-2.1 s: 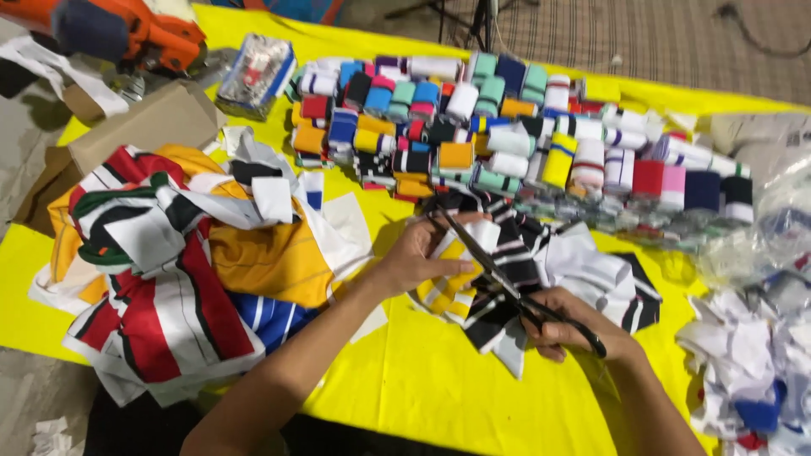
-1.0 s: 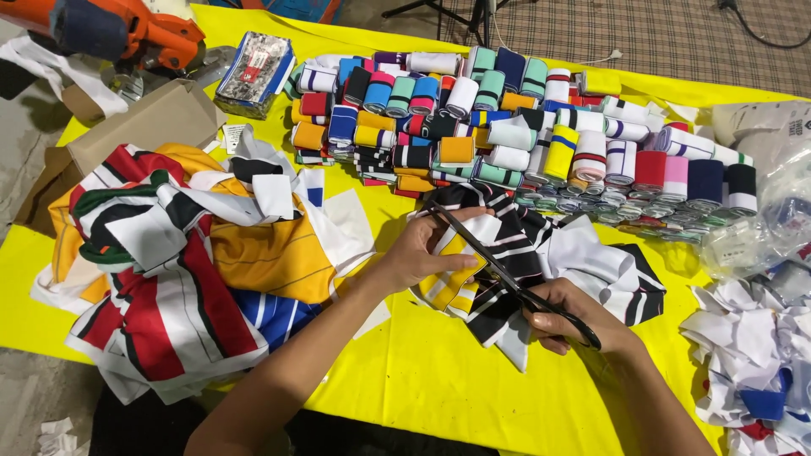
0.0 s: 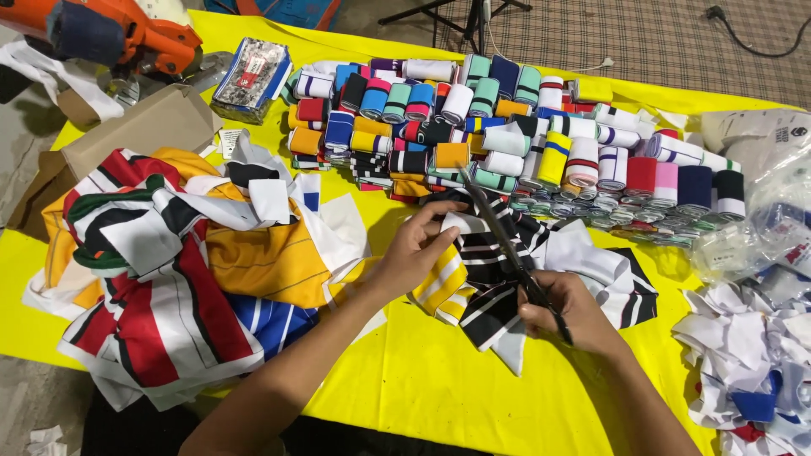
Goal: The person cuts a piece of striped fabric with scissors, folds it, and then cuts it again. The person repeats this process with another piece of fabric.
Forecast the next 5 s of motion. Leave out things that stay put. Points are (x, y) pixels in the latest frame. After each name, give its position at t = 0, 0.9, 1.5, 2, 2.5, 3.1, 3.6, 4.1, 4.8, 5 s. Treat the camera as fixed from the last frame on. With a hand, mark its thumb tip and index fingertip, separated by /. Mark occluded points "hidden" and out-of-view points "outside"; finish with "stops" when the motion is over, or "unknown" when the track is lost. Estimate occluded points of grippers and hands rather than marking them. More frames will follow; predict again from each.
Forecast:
black tailor scissors: (517, 263) (463, 245) stops
yellow and white striped fabric strip: (442, 281) (382, 281) (382, 281) (382, 281) (382, 281) (426, 303) (443, 300) (469, 274) (472, 272) (483, 266)
white fabric offcut: (464, 224) (490, 275) (599, 279) (719, 316) (760, 329) hidden hidden hidden hidden hidden
left hand: (455, 233)/(461, 212) (489, 286)/(488, 247) (590, 289)/(592, 265) (689, 324)/(696, 309) (704, 352)/(703, 313) (447, 298)/(451, 254) (442, 293)/(439, 274) (447, 270)/(452, 263) (463, 303)/(464, 250) (451, 301)/(438, 290)
right hand: (514, 312)/(519, 310) (517, 271)/(523, 261) (613, 293)/(620, 282) (752, 330)/(768, 322) (760, 340)/outside (481, 306)/(493, 283) (468, 283)/(470, 278) (518, 255)/(500, 268) (494, 273)/(511, 232) (537, 252)/(546, 233)

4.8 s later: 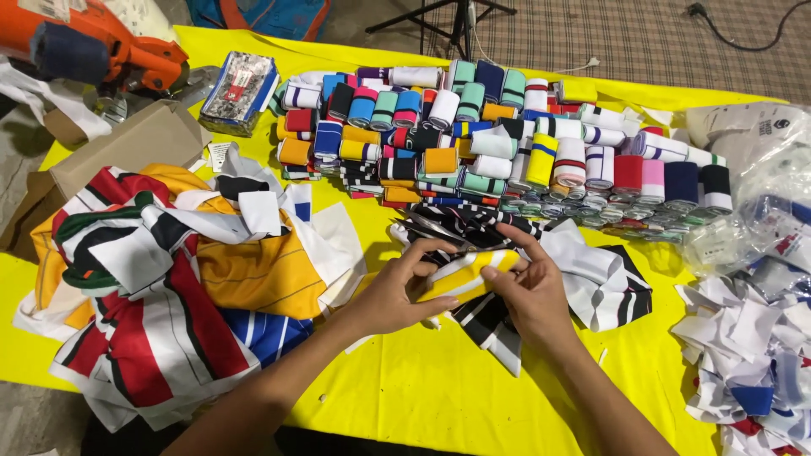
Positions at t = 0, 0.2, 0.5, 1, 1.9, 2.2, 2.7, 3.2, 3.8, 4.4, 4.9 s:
yellow and white striped fabric strip: (466, 275) (477, 269) (472, 256) (437, 298) (491, 256) (458, 261) (459, 286) (475, 298) (429, 267) (481, 291) (424, 261)
yellow and white striped fabric piece: hidden hidden hidden hidden hidden hidden (470, 343) (474, 345) (464, 353) (415, 233) (415, 233)
left hand: (457, 307)/(456, 253) (445, 305)/(432, 295) (382, 233)/(381, 217) (456, 297)/(448, 284) (400, 265)/(401, 230) (381, 228)/(388, 204) (434, 279)/(473, 277) (455, 297)/(463, 279) (407, 233)/(443, 228) (479, 338)/(478, 312) (392, 238)/(408, 212)
right hand: (488, 275)/(504, 233) (530, 252)/(538, 233) (562, 251)/(557, 236) (441, 320)/(445, 306) (587, 250)/(576, 261) (520, 289)/(526, 298) (461, 287)/(468, 261) (492, 266)/(491, 266) (441, 311)/(437, 274) (473, 269)/(477, 264) (452, 307)/(445, 296)

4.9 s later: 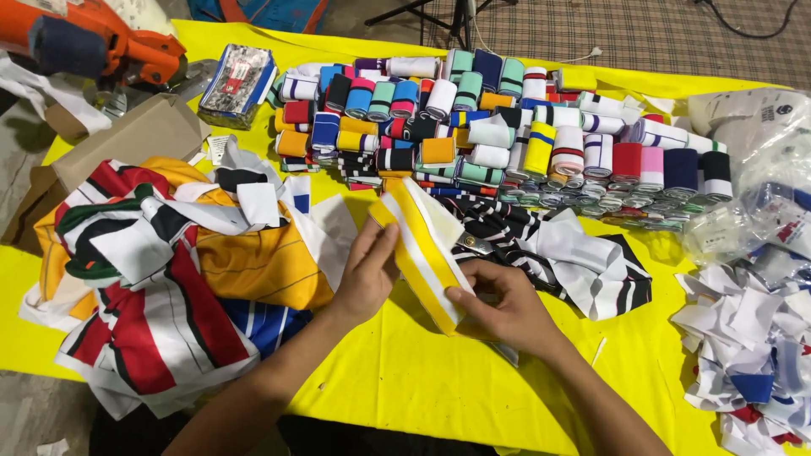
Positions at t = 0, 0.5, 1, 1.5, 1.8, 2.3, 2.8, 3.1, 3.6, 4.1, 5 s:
yellow and white striped fabric strip: (422, 253) (467, 258) (482, 246) (454, 247) (444, 264) (458, 267) (451, 279) (434, 252) (450, 271) (440, 260) (441, 264)
left hand: (388, 229)/(405, 203) (461, 299)/(436, 239) (470, 282)/(451, 300) (439, 273)/(435, 228) (451, 282)/(448, 226) (452, 298)/(444, 217) (453, 282)/(466, 233) (443, 265)/(431, 209) (451, 287)/(464, 231) (449, 270)/(444, 226) (451, 269)/(450, 241)
right hand: (448, 296)/(442, 287) (491, 256)/(483, 231) (492, 252)/(500, 204) (481, 260)/(475, 231) (464, 271)/(456, 268) (486, 274)/(483, 290) (472, 268)/(460, 294) (459, 270)/(461, 265) (479, 262)/(470, 257) (470, 264)/(474, 242) (469, 262)/(471, 247)

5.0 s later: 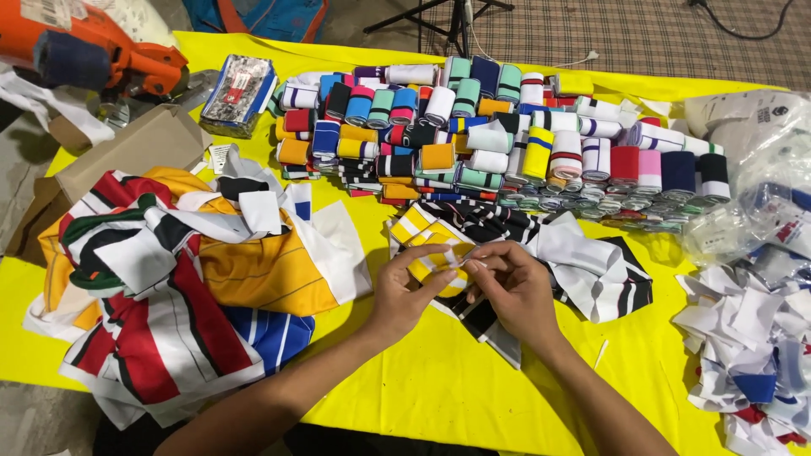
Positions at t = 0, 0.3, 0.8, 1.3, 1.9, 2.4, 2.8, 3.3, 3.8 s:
black tailor scissors: hidden hidden hidden (476, 250) (478, 253) (508, 278) (506, 271) (485, 286) (486, 283)
yellow and white striped fabric strip: (442, 270) (444, 266) (439, 261) (399, 231) (407, 231) (386, 226) (389, 224) (395, 229) (403, 234)
left hand: (453, 275)/(451, 247) (448, 265)/(453, 234) (456, 270)/(452, 241) (414, 234)/(394, 205) (426, 247)/(397, 203) (404, 240)/(364, 196) (404, 241)/(366, 198) (413, 243)/(384, 196) (422, 250)/(402, 199)
right hand: (470, 268)/(472, 253) (470, 269)/(469, 256) (470, 264)/(476, 247) (510, 316)/(524, 287) (521, 312)/(529, 281) (508, 320)/(541, 318) (525, 315)/(522, 323) (513, 328)/(515, 336) (517, 324)/(516, 333)

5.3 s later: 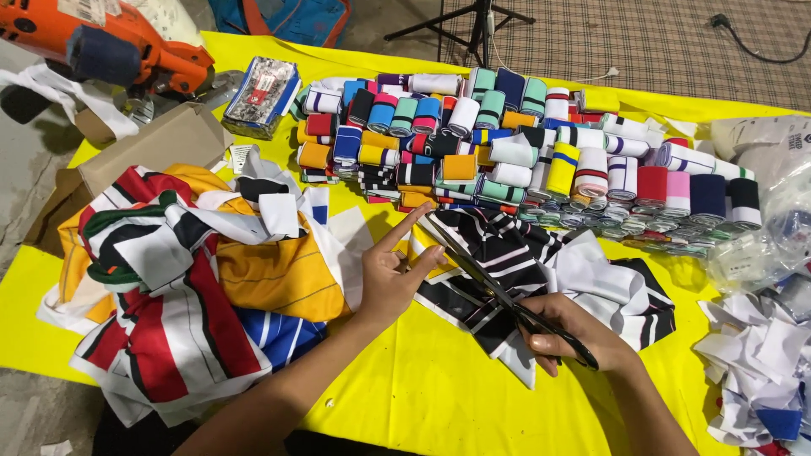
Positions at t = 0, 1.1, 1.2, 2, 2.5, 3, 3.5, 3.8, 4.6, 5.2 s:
black tailor scissors: (502, 296) (509, 287) (515, 280) (533, 239) (527, 238) (524, 239) (512, 262) (504, 281) (500, 290) (495, 297)
yellow and white striped fabric strip: (427, 244) (401, 229) (415, 242) (475, 287) (471, 283) (467, 287) (425, 242) (416, 238) (410, 233) (419, 236)
left hand: (439, 249)/(426, 205) (411, 234)/(396, 192) (427, 252)/(405, 211) (483, 306)/(489, 267) (475, 292)/(479, 281) (480, 291)/(488, 276) (430, 242)/(438, 222) (426, 238)/(425, 217) (417, 226)/(415, 207) (429, 235)/(416, 208)
right hand: (527, 343)/(533, 351) (537, 330)/(537, 344) (524, 321)/(524, 329) (494, 281)/(506, 284) (489, 281)/(504, 282) (486, 285)/(500, 284) (507, 316)/(518, 317) (517, 331)/(521, 333) (523, 340)/(533, 350) (513, 346)/(522, 350)

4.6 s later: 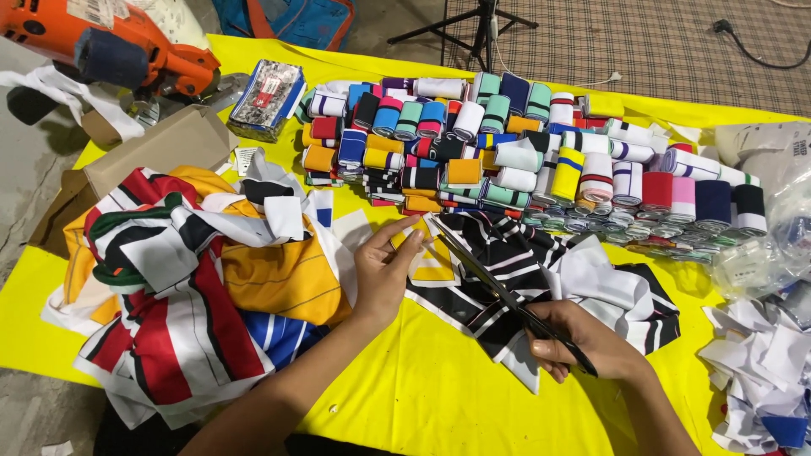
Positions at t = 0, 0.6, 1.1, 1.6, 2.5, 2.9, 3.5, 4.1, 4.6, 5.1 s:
left hand: (421, 232)/(419, 212) (433, 241)/(420, 214) (439, 243)/(426, 214) (439, 245)/(423, 212) (443, 249)/(426, 213) (445, 249)/(428, 213) (444, 250)/(425, 212) (446, 251)/(424, 211) stops
right hand: (527, 348)/(537, 358) (517, 354)/(526, 357) (517, 352)/(509, 359) (517, 358)/(520, 362) (513, 356)/(520, 365) (506, 353)/(510, 365) (509, 361)/(516, 365) (500, 353)/(510, 365) (506, 361)/(514, 363) (494, 353)/(508, 362)

